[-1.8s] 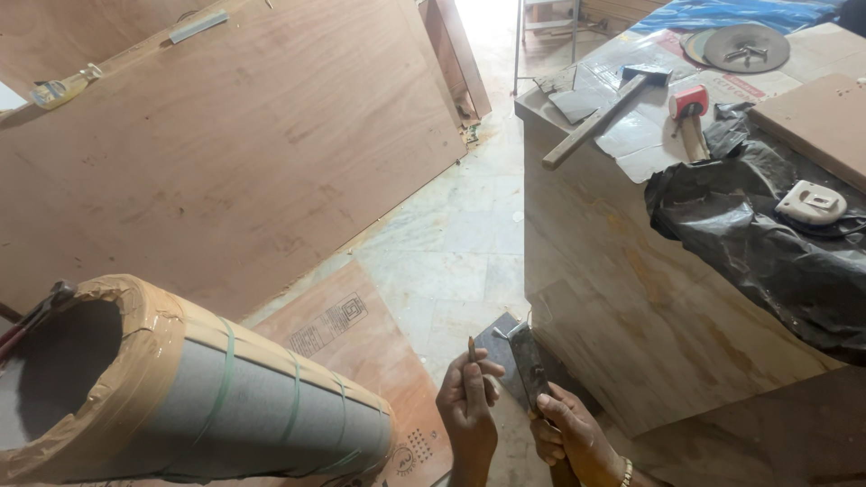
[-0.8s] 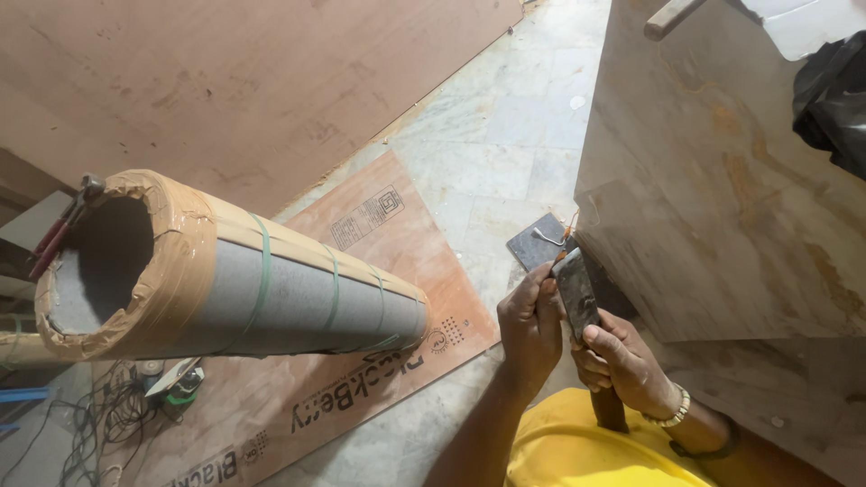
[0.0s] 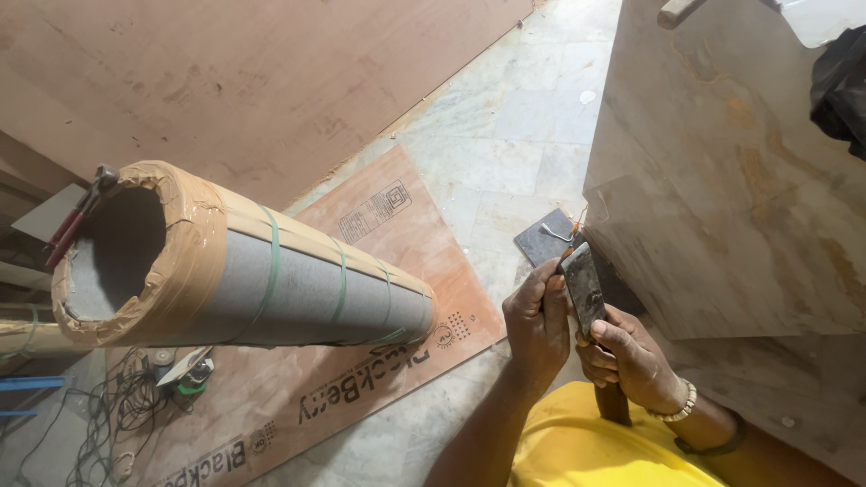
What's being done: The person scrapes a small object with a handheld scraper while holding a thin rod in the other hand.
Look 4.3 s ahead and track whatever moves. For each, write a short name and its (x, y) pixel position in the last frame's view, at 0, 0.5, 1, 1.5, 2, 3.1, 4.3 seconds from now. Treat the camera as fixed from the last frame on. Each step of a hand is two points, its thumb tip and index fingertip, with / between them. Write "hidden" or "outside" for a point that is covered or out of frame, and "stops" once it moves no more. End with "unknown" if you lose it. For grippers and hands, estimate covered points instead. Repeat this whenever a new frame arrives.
wide chisel with wooden handle: (593, 318) (635, 298) (583, 317) (613, 296) (585, 313) (597, 314) (582, 316)
short thin pencil: (559, 269) (534, 284) (544, 269) (575, 297) (535, 272) (542, 290) (530, 267)
left hand: (558, 277)/(564, 261) (544, 295)/(554, 282) (544, 273)/(552, 258) (565, 307)/(568, 298) (535, 284)/(538, 274) (540, 303)/(548, 294) (528, 277)/(542, 269)
right hand: (601, 324)/(588, 339) (640, 301)/(623, 316) (587, 324)/(578, 341) (621, 306)/(610, 319) (591, 318)/(584, 333) (607, 318)/(602, 332) (587, 321)/(586, 340)

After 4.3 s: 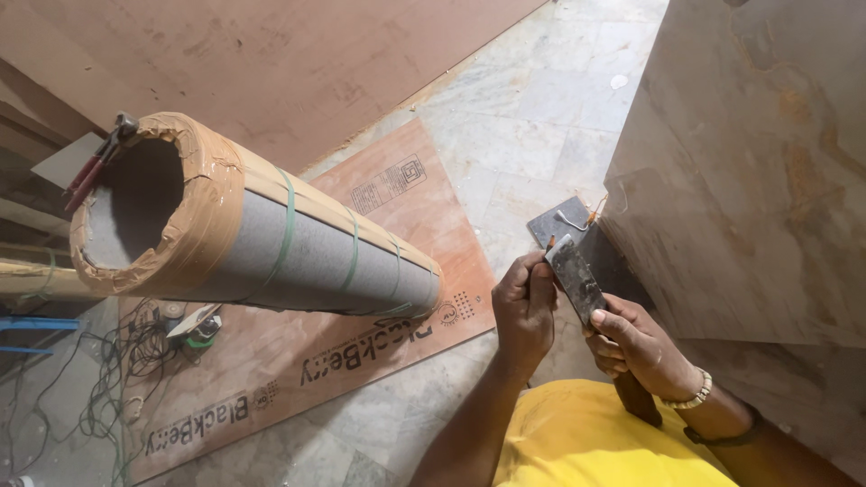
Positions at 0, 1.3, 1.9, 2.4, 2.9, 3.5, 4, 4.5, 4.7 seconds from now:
wide chisel with wooden handle: (593, 308) (593, 313) (647, 277) (598, 313) (610, 309) (599, 314) (596, 320) (609, 317) (753, 239)
short thin pencil: (547, 254) (547, 263) (541, 266) (547, 274) (561, 273) (551, 267) (552, 264) (563, 289) (541, 292)
left hand: (544, 264)/(559, 257) (551, 271)/(563, 262) (546, 280)/(549, 277) (558, 277)/(553, 275) (575, 286)/(566, 278) (554, 274)/(560, 261) (559, 274)/(560, 259) (589, 297)/(592, 293) (559, 301)/(561, 293)
right hand: (598, 313)/(595, 332) (598, 318)/(593, 333) (651, 288)/(649, 298) (602, 318)/(603, 336) (617, 312)/(612, 329) (603, 321)/(599, 336) (602, 326)/(601, 343) (615, 327)/(603, 338) (744, 255)/(722, 277)

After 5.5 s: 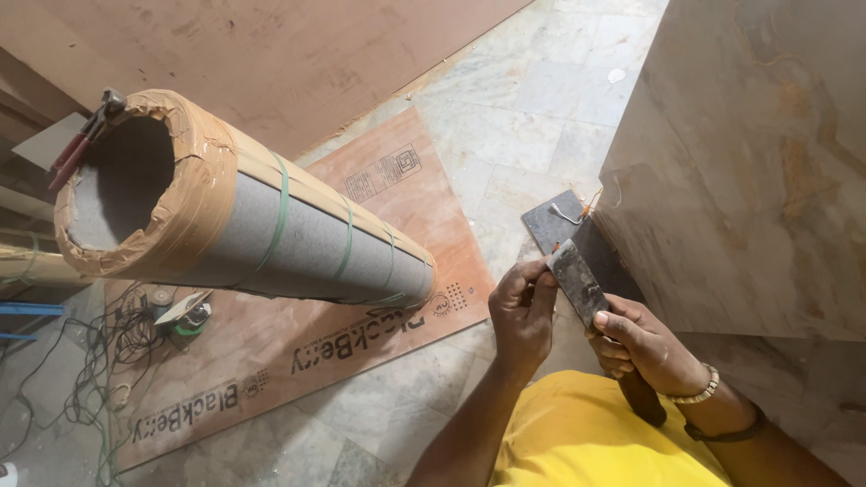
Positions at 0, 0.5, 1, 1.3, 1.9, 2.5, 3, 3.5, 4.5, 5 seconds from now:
wide chisel with wooden handle: (595, 310) (666, 263) (595, 311) (627, 286) (590, 321) (596, 315) stops
short thin pencil: (547, 268) (597, 306) (548, 263) (580, 283) (544, 270) (540, 267) (547, 270) (542, 257) (542, 257) (549, 266)
left hand: (552, 273)/(558, 262) (595, 309)/(595, 302) (557, 273)/(555, 264) (583, 294)/(581, 285) (550, 279)/(550, 280) (537, 282)/(547, 269) (551, 280)/(560, 270) (541, 270)/(550, 256) (546, 271)/(550, 260) (551, 278)/(546, 266)
right hand: (600, 316)/(599, 332) (664, 274)/(649, 289) (600, 317)/(596, 333) (629, 297)/(617, 309) (595, 327)/(591, 344) (603, 321)/(599, 335) (602, 317)/(597, 333) stops

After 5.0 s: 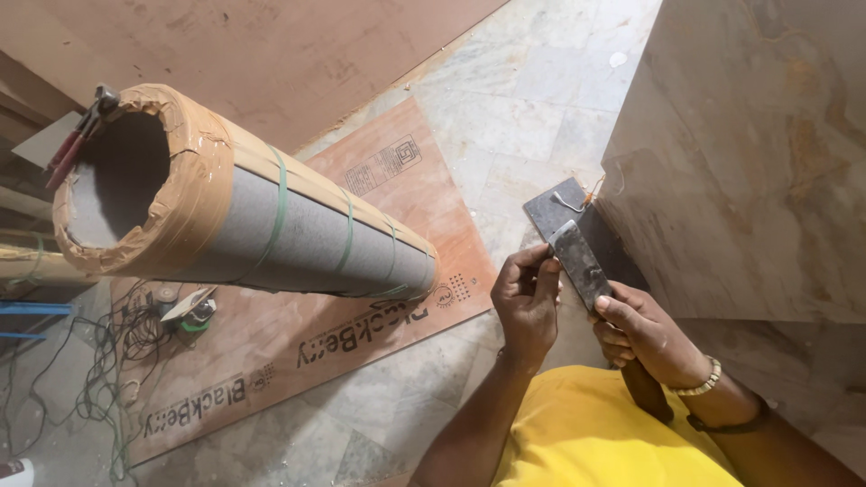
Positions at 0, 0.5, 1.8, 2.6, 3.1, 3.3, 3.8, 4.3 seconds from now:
short thin pencil: (552, 253) (551, 253) (555, 266) (546, 236) (551, 238) (559, 245) (548, 240) (553, 238)
left hand: (554, 265)/(549, 253) (561, 266)/(554, 249) (571, 281)/(565, 275) (551, 248)/(549, 226) (561, 250)/(558, 236) (574, 259)/(573, 252) (549, 251)/(555, 236) (557, 249)/(563, 238)
right hand: (602, 300)/(600, 318) (610, 290)/(607, 308) (606, 290)/(602, 306) (608, 292)/(604, 308) (603, 293)/(596, 307) (610, 281)/(601, 292) (604, 292)/(600, 308) (612, 288)/(604, 299)

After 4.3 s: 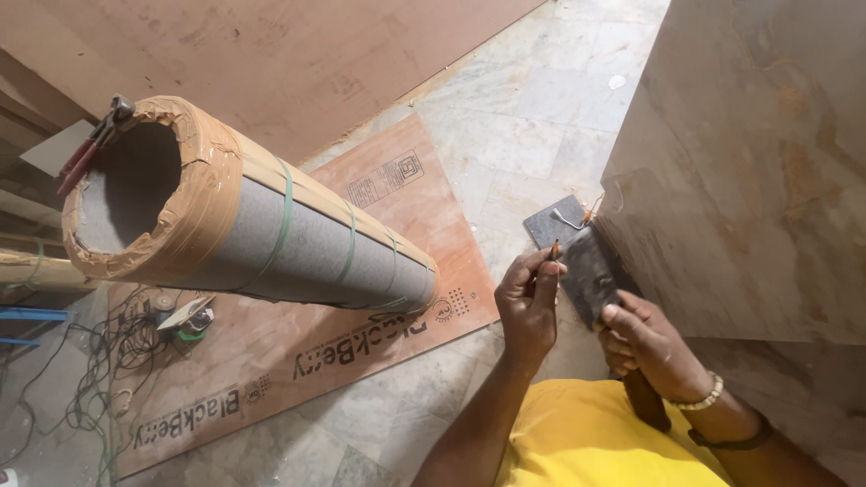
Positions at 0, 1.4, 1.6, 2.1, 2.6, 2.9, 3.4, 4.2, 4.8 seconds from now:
short thin pencil: (552, 256) (552, 259) (574, 276) (573, 276) (556, 261) (578, 275) (545, 258) stops
left hand: (556, 267)/(562, 256) (553, 270)/(566, 261) (569, 277)/(581, 272) (569, 278)/(580, 273) (553, 265)/(561, 256) (566, 279)/(576, 271) (546, 265)/(552, 252) (558, 265)/(556, 256) (557, 264)/(557, 257)

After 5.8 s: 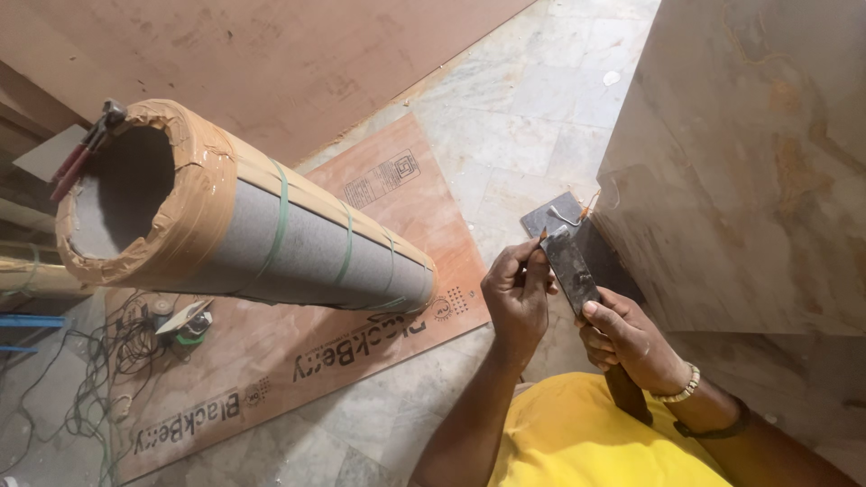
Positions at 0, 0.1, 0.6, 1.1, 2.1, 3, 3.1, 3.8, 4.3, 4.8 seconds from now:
short thin pencil: (539, 245) (539, 247) (541, 251) (540, 255) (553, 267) (551, 259) (554, 262) (550, 262) (542, 256) (543, 261)
left hand: (544, 257)/(548, 247) (544, 259)/(549, 250) (538, 262)/(549, 254) (540, 262)/(555, 255) (549, 270)/(558, 261) (556, 266)/(556, 255) (556, 265)/(555, 256) (559, 272)/(551, 260) (545, 267)/(536, 248) (550, 269)/(539, 255)
right hand: (588, 305)/(583, 321) (589, 306)/(583, 321) (590, 303)/(584, 317) (587, 307)/(583, 326) (595, 306)/(589, 322) (603, 309)/(602, 324) (605, 306)/(601, 323) (605, 303)/(601, 318) (599, 309)/(596, 323) (595, 311)/(587, 326)

